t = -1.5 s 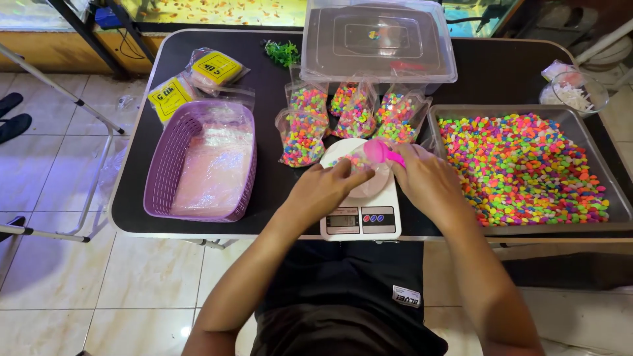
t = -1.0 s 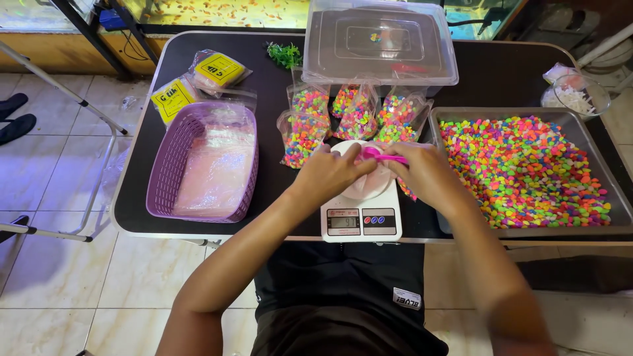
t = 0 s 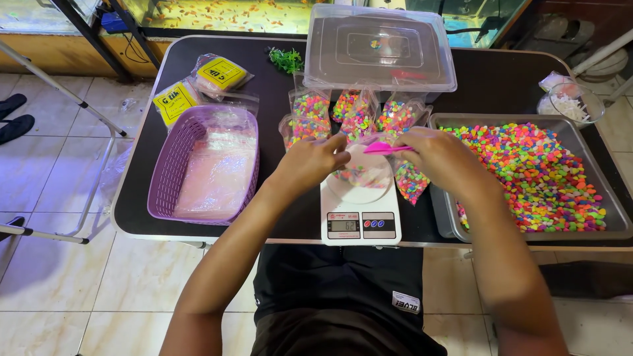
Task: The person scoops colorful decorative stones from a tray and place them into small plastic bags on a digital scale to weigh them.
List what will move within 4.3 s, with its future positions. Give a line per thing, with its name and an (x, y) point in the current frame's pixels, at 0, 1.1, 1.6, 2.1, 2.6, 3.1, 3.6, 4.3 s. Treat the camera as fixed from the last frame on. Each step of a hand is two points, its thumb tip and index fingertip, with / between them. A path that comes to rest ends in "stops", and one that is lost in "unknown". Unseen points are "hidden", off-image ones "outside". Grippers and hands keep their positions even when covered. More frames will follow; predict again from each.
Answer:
pink plastic scoop: (382, 148) (397, 153) (394, 160) (368, 161) hidden hidden hidden (384, 154)
left hand: (343, 164)/(340, 161) (349, 171)/(357, 158) (344, 166)/(344, 157) (353, 167)/(351, 161) (352, 167)/(352, 160) (355, 166)/(355, 160) (356, 168)/(354, 164) (362, 173)/(364, 165)
right hand: (401, 156)/(395, 150) (419, 164)/(414, 158) (413, 158)/(412, 162) (383, 164)/(384, 169) (383, 153)/(382, 163) (384, 162)/(383, 173) (369, 166)/(367, 168) (400, 161)/(399, 159)

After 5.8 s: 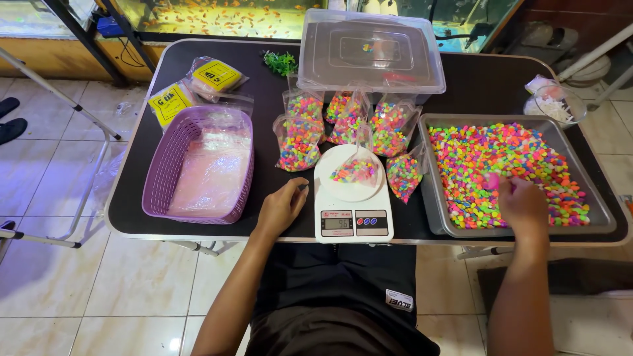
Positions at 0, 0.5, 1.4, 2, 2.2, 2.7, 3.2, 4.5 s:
pink plastic scoop: (494, 182) (493, 172) (480, 173) (481, 174) (489, 168) (470, 163) (387, 145) (375, 149)
right hand: (504, 177)/(505, 204) (501, 171)/(499, 191) (489, 176)/(486, 176) (495, 173)/(492, 191) (506, 170)/(498, 179) (489, 165)/(487, 183) (409, 142)/(404, 152) (378, 151)/(383, 151)

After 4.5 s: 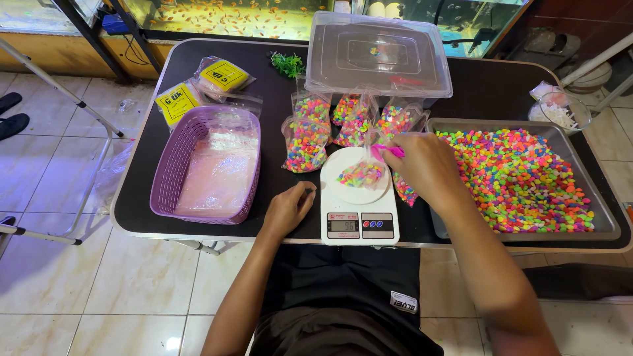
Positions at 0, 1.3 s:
pink plastic scoop: (384, 151) (490, 182)
right hand: (387, 154)/(391, 154) (489, 184)/(494, 190)

